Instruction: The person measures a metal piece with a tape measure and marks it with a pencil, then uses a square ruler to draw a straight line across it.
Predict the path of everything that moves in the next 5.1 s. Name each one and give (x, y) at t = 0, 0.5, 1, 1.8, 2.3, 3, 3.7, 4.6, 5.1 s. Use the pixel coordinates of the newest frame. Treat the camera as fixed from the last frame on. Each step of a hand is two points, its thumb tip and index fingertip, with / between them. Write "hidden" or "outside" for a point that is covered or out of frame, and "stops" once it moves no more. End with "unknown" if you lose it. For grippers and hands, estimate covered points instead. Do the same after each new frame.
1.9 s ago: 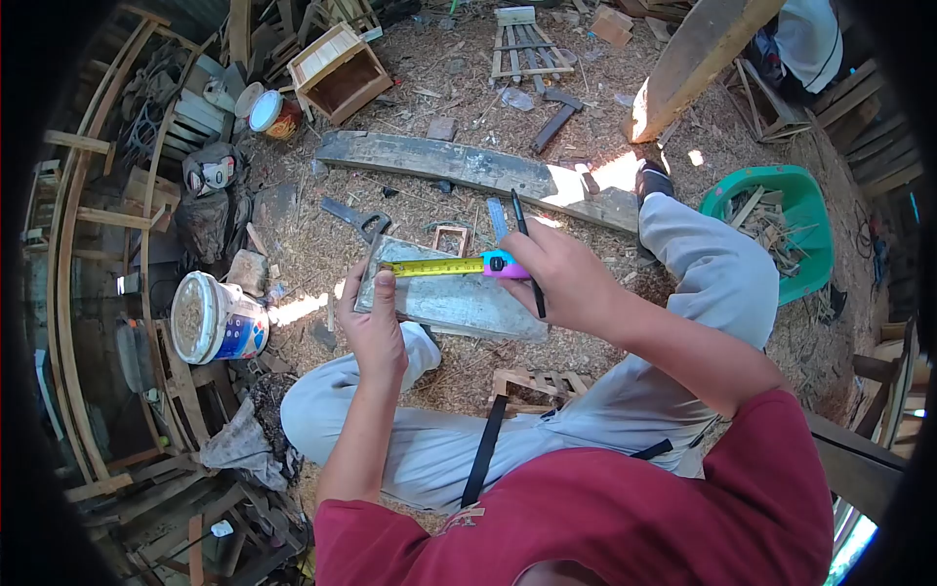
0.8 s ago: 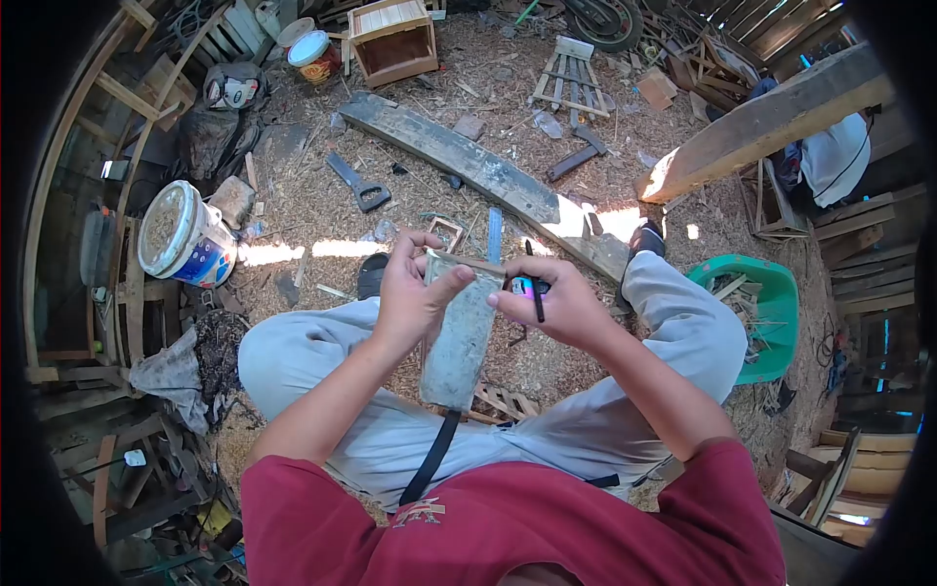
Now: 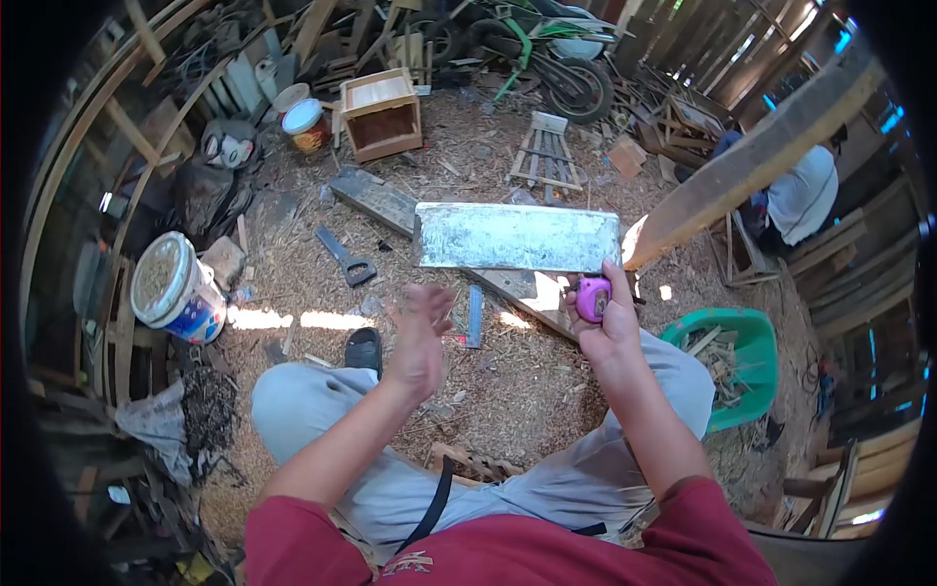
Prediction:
flat grey metal piece: (517, 237) (441, 275) (490, 324) (487, 351) (452, 318) (419, 288) (425, 288) (441, 313) (453, 369)
pink and blue tape measure: (593, 299) (574, 309) (505, 314) (488, 324) (515, 310) (530, 346) (530, 348) (541, 337) (532, 330)
black pencil: (632, 299) (590, 303) (536, 307) (527, 325) (541, 304) (538, 352) (534, 310) (538, 317) (552, 288)
left hand: (407, 286)/(441, 285) (403, 265)/(431, 266) (459, 311)/(502, 317) (455, 334)/(498, 331) (368, 284)/(444, 268) (282, 285)/(355, 228) (290, 279)/(363, 228) (477, 324)/(461, 288) (467, 322)/(457, 313)
right hand: (608, 259)/(594, 264) (572, 298)/(577, 287) (503, 335)/(520, 298) (484, 352)/(507, 310) (506, 316)/(527, 286) (526, 295)/(517, 301) (516, 308)/(518, 312) (515, 325)/(522, 321) (537, 283)/(527, 289)

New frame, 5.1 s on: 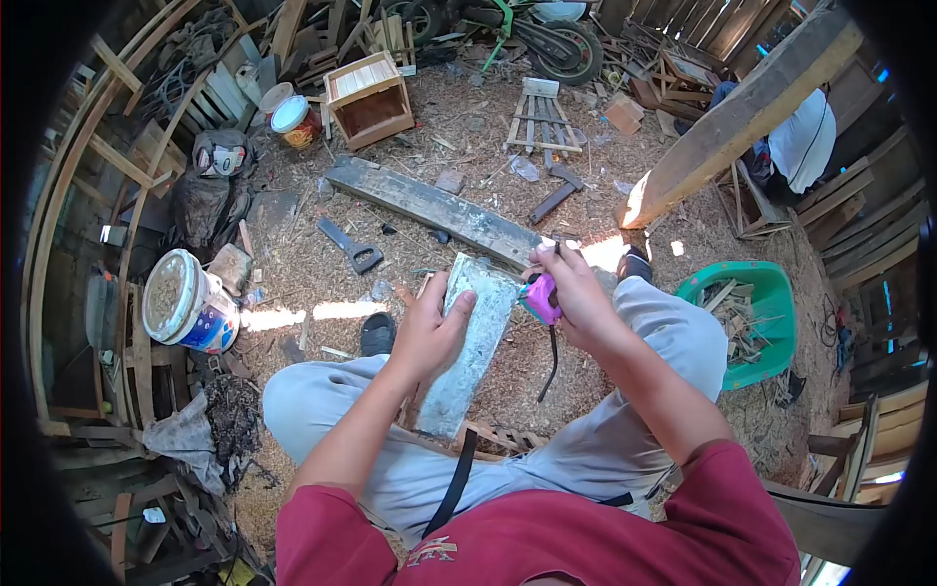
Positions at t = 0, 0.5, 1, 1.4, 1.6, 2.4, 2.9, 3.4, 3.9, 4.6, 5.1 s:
flat grey metal piece: (463, 346) (496, 332) (483, 313) (448, 292) (447, 298) (433, 319) (435, 324) (442, 335) (459, 365) (473, 391) (474, 360)
pink and blue tape measure: (540, 297) (513, 275) (497, 275) (491, 292) (489, 296) (469, 326) (458, 341) (465, 347) (477, 381) (471, 409) (478, 365)
black pencil: (556, 252) (549, 266) (533, 270) (515, 283) (513, 288) (498, 318) (490, 334) (494, 328) (526, 283) (533, 310) (550, 295)
left hand: (472, 296)/(462, 287) (477, 305)/(469, 289) (462, 304)/(450, 286) (419, 276)/(374, 235) (420, 286)/(412, 245) (407, 274)/(389, 247) (408, 262)/(393, 244) (416, 259)/(376, 239) (461, 288)/(415, 262) (501, 325)/(470, 296) (481, 348)/(483, 305)
right hand: (540, 248)/(531, 256) (508, 284)/(525, 258) (494, 297)/(507, 270) (489, 310)/(492, 284) (488, 314)/(491, 290) (469, 350)/(477, 327) (452, 368)/(463, 338) (450, 378)/(466, 321) (499, 274)/(502, 277) (497, 313)/(509, 325) (513, 287)/(526, 300)

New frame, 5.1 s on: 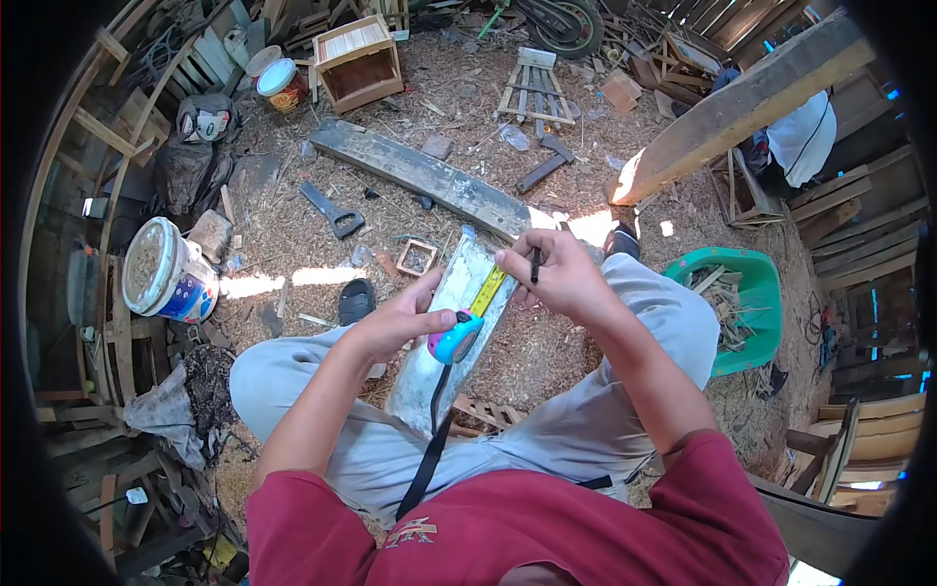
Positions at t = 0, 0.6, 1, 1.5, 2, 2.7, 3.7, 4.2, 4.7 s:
flat grey metal piece: (451, 331) (432, 307) (439, 314) (440, 318) (439, 321) (446, 335) (435, 342) stops
pink and blue tape measure: (455, 337) (443, 313) (447, 317) (449, 316) (449, 323) (454, 342) (448, 342) (448, 347) (450, 350)
black pencil: (534, 265) (529, 279) (533, 283) (536, 285) (534, 285) (550, 261) (552, 304) stops
left hand: (458, 319)/(463, 273) (449, 328)/(445, 254) (453, 328)/(444, 267) (455, 330)/(443, 270) (457, 340)/(443, 271) (460, 359)/(458, 287) (450, 358)/(451, 288) (450, 368)/(453, 292) (452, 370)/(453, 293)
right hand: (496, 255)/(509, 269) (496, 269)/(496, 280) (500, 274)/(501, 283) (502, 280)/(503, 283) (499, 281)/(504, 290) (536, 270)/(527, 256) (520, 316)/(514, 297) stops

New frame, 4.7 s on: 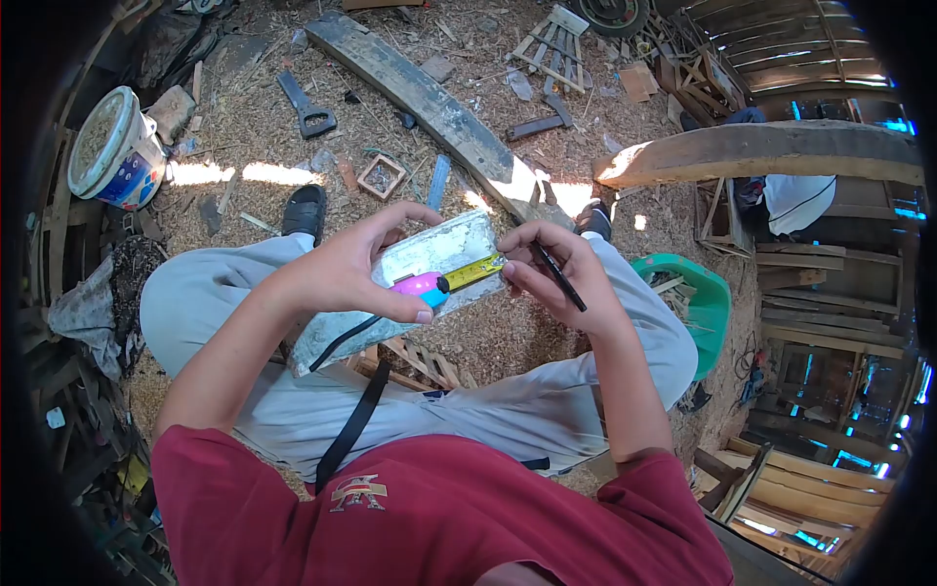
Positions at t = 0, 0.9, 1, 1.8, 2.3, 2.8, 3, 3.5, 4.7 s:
black pencil: (553, 268) (575, 219) (567, 222) (555, 234) (545, 235) stops
right hand: (506, 268)/(503, 251) (528, 236)/(517, 229) (520, 243)/(511, 235) (503, 258)/(505, 251) (497, 263)/(500, 258) stops

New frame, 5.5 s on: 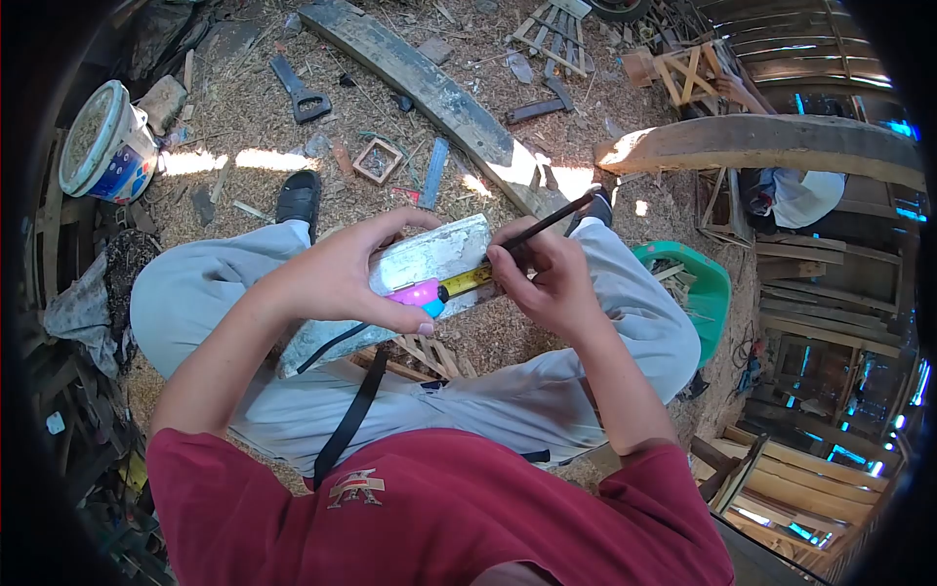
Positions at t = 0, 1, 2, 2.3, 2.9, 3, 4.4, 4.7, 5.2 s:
flat grey metal piece: (401, 286) hidden (425, 239) (429, 232) (419, 242) (414, 248) (416, 228) (409, 240) (426, 244)
pink and blue tape measure: (420, 297) hidden (444, 231) (456, 210) (489, 189) (534, 158) (433, 350) (421, 337) (429, 341)
black pencil: (542, 226) (543, 220) (482, 263) (474, 241) (503, 231) (556, 205) (488, 335) (479, 324) (483, 321)
right hand: (492, 255)/(492, 249) (494, 256)/(494, 252) (431, 276)/(474, 221) (438, 250)/(470, 191) (475, 205)/(503, 162) (522, 178)/(543, 140) (467, 354)/(417, 330) (451, 346)/(405, 307) (464, 342)/(407, 317)

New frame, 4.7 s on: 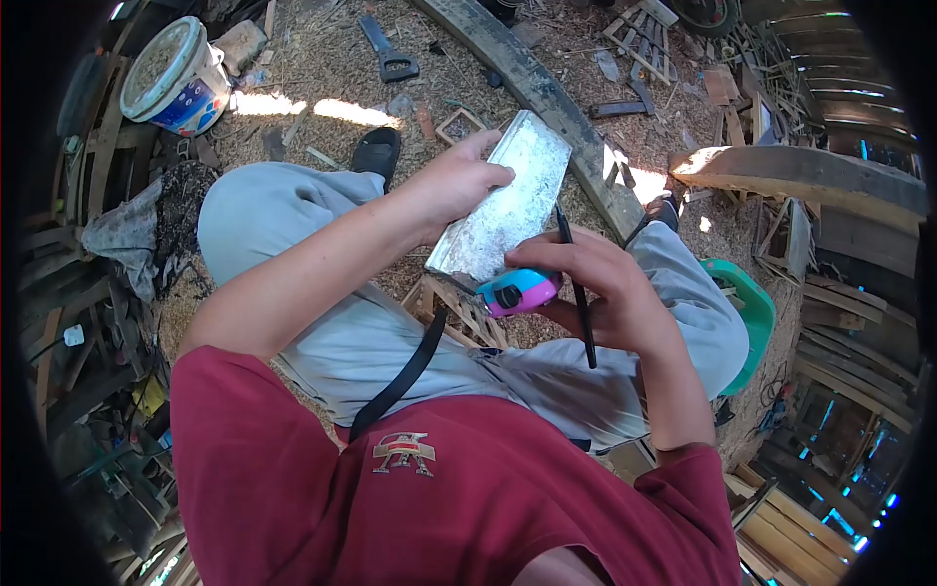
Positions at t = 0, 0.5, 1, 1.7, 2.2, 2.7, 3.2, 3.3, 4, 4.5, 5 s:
flat grey metal piece: (505, 202) (523, 208) (523, 216) (522, 216) (530, 219) (526, 229) (520, 233) (520, 233) (522, 181) (498, 97) (502, 86)
pink and blue tape measure: (518, 292) (525, 296) (544, 281) (540, 277) (563, 257) (569, 231) (561, 229) (556, 235) (554, 188) (529, 92) (526, 78)
black pencil: (577, 287) (583, 285) (595, 272) (593, 272) (610, 257) (607, 235) (600, 237) (596, 239) (623, 215) (563, 248) (572, 257)
left hand: (519, 177)/(521, 146) (541, 178)/(556, 160) (536, 186)/(554, 163) (535, 186)/(553, 158) (535, 158)/(534, 147) (573, 228)/(547, 176) (574, 221)/(538, 167) (570, 231)/(536, 167) (562, 200)/(525, 123) (550, 101)/(480, 47) (546, 82)/(476, 37)
right hand: (541, 307)/(513, 257) (555, 304)/(513, 266) (588, 285)/(539, 257) (579, 285)/(535, 255) (597, 262)/(560, 233) (610, 239)/(569, 195) (590, 239)/(564, 193) (590, 241)/(560, 200) (597, 213)/(606, 169) (519, 226)/(512, 218) (522, 218)/(520, 220)

